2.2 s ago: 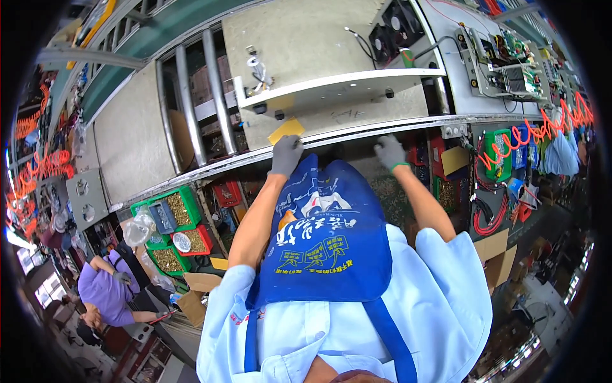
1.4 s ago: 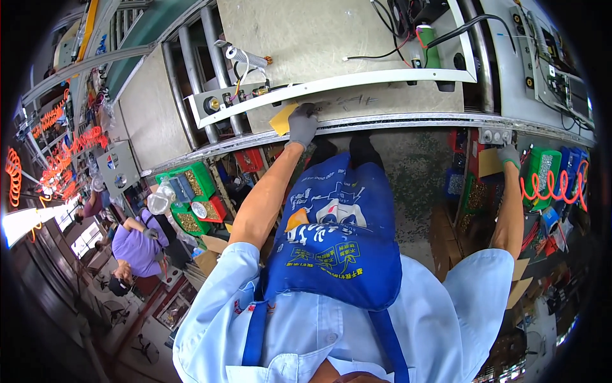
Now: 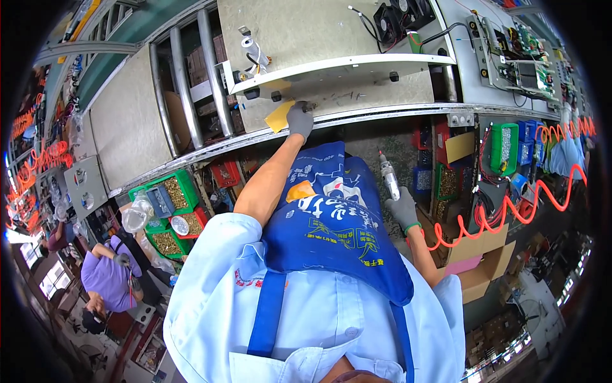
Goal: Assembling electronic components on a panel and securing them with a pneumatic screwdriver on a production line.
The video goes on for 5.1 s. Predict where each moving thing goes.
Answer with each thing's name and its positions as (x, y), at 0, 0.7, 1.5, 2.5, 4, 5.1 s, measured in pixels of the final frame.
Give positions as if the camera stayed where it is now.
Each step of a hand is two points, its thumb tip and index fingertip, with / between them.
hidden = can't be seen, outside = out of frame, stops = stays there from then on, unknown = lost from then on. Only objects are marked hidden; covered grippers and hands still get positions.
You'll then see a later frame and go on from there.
silver pneumatic screwdriver: (389, 178) (355, 186) (367, 187) (377, 181) (384, 164) (383, 126)
small metal screw: hidden (338, 144) (350, 150) (368, 139) (377, 118) (375, 85)
left hand: (307, 112)/(305, 103) (336, 134)/(341, 139) (352, 143)/(349, 149) (310, 103)/(310, 101) (297, 131)/(296, 125) (355, 85)/(354, 82)
right hand: (388, 202)/(397, 195) (350, 207)/(361, 201) (364, 216)/(366, 210) (370, 202)/(378, 199) (376, 190)/(381, 182) (376, 146)/(385, 143)

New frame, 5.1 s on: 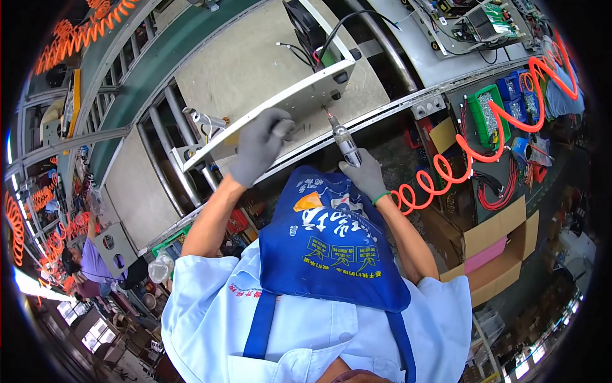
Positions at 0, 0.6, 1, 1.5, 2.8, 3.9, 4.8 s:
silver pneumatic screwdriver: (345, 144) (348, 155) (353, 161) (349, 158) (356, 167) stops
left hand: (285, 123)/(286, 121) (287, 88)/(286, 91) (298, 112)/(299, 115) (296, 105)/(296, 108) (287, 122)/(292, 118) (289, 132)/(302, 116) (300, 124)/(303, 115)
right hand: (342, 166)/(353, 158) (343, 171)/(352, 164) (346, 176)/(355, 168) (343, 174)/(352, 165) (348, 180)/(356, 173) stops

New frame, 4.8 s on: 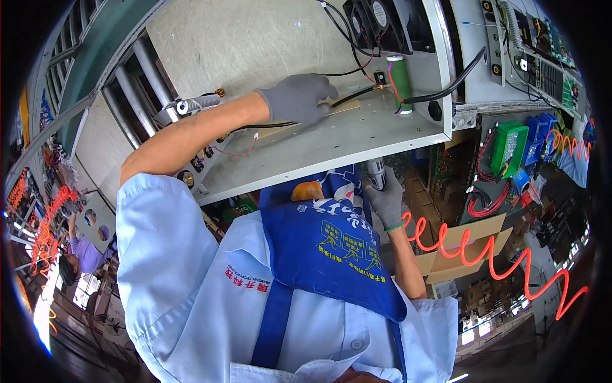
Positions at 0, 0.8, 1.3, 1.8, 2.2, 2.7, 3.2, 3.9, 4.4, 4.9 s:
silver pneumatic screwdriver: (376, 171) (375, 171) (375, 170) (377, 172) (376, 172) (378, 172) (377, 171) (374, 165) (370, 168) (373, 194)
left hand: (323, 112)/(326, 97) (318, 103)/(321, 94) (323, 118)/(336, 109) (330, 113)/(343, 111) (349, 98)/(360, 94) (357, 98)/(357, 102) (362, 101)/(357, 105) (364, 101)/(358, 99) (337, 177)/(343, 162) (314, 96)/(313, 91)
right hand: (365, 181)/(373, 171) (365, 181)/(373, 171) (365, 182)/(373, 171) (365, 182)/(373, 171) (366, 182)/(374, 171) (365, 181)/(374, 171) (363, 176)/(373, 173) (360, 173)/(371, 169) (359, 185)/(371, 177) (362, 210)/(371, 206)

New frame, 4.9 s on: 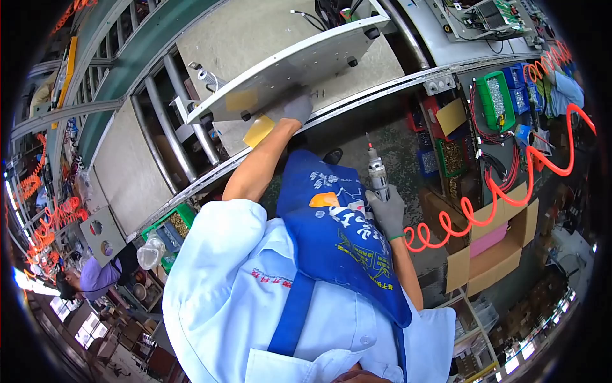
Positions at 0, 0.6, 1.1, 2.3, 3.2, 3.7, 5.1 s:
silver pneumatic screwdriver: (378, 175) (362, 164) (351, 162) (367, 163) (309, 141) (306, 148) (312, 164)
small metal screw: hidden hidden (333, 121) (361, 121) (282, 108) hidden hidden
left hand: (307, 98)/(307, 96) (296, 108)/(294, 104) (325, 119)/(328, 119) (321, 99)/(319, 94) (246, 113)/(253, 111) (252, 67)/(254, 72) (303, 100)/(302, 99)
right hand: (370, 193)/(379, 192) (354, 183)/(364, 180) (343, 184)/(354, 179) (358, 183)/(365, 184) (304, 160)/(316, 156) (300, 165)/(312, 161) (299, 171)/(310, 166)

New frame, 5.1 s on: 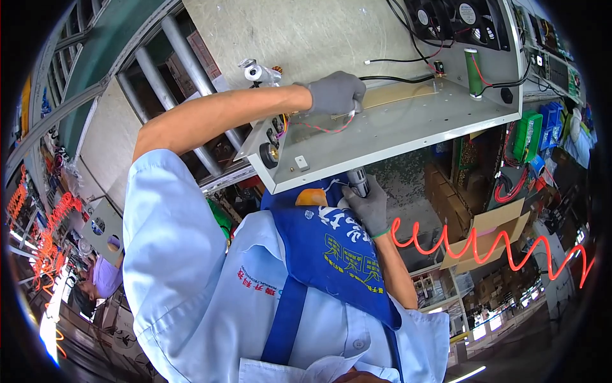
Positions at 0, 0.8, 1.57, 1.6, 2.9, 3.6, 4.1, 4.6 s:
silver pneumatic screwdriver: (358, 180) (357, 180) (354, 181) (354, 181) (358, 173) (388, 169) (407, 175) (402, 173)
left hand: (357, 108)/(354, 103) (361, 109)/(361, 100) (354, 110)/(347, 103) (352, 110)/(345, 105) (346, 106)/(342, 110) (364, 152)/(364, 144) (336, 93)/(333, 91) (386, 128)/(384, 131)
right hand: (346, 189)/(355, 181) (345, 189)/(353, 181) (342, 190)/(347, 181) (342, 190)/(347, 181) (347, 179)/(356, 176) (380, 186)/(389, 181) (399, 194)/(405, 188) (398, 194)/(405, 182)

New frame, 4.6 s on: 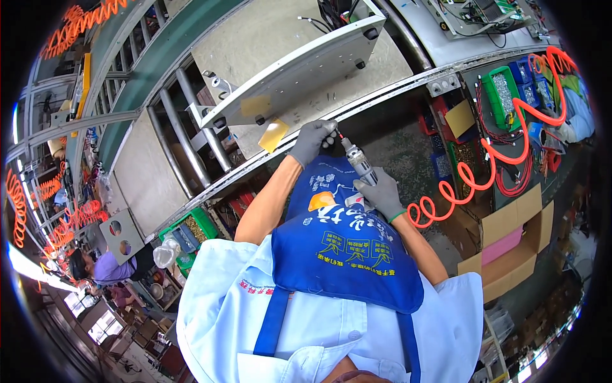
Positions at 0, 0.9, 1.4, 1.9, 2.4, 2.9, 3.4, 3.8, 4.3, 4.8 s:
silver pneumatic screwdriver: (360, 163) (369, 131) (361, 115) (362, 113) (361, 115) (366, 126) (367, 136) (368, 147) (373, 149) (361, 114)
small metal screw: (337, 130) (353, 90) (344, 72) (349, 74) (347, 75) (345, 71) hidden hidden hidden hidden
small metal screw: hidden hidden hidden hidden hidden hidden (328, 91) (346, 106) (349, 112) (347, 84)
left hand: (332, 124)/(334, 129) (336, 104)/(332, 102) (328, 114)/(330, 112) (296, 28)/(299, 30) (322, 62)/(321, 66) (330, 48)/(334, 51) (336, 97)/(345, 109) (339, 98)/(347, 106) (346, 103)/(347, 109) (330, 110)/(332, 106)
right hand: (357, 184)/(369, 176) (362, 148)/(374, 147) (355, 129)/(368, 133) (355, 128)/(368, 130) (356, 128)/(368, 131) (360, 138)/(371, 139) (360, 155)/(373, 150) (362, 167)/(375, 163) (368, 170)/(381, 163) (355, 130)/(368, 131)

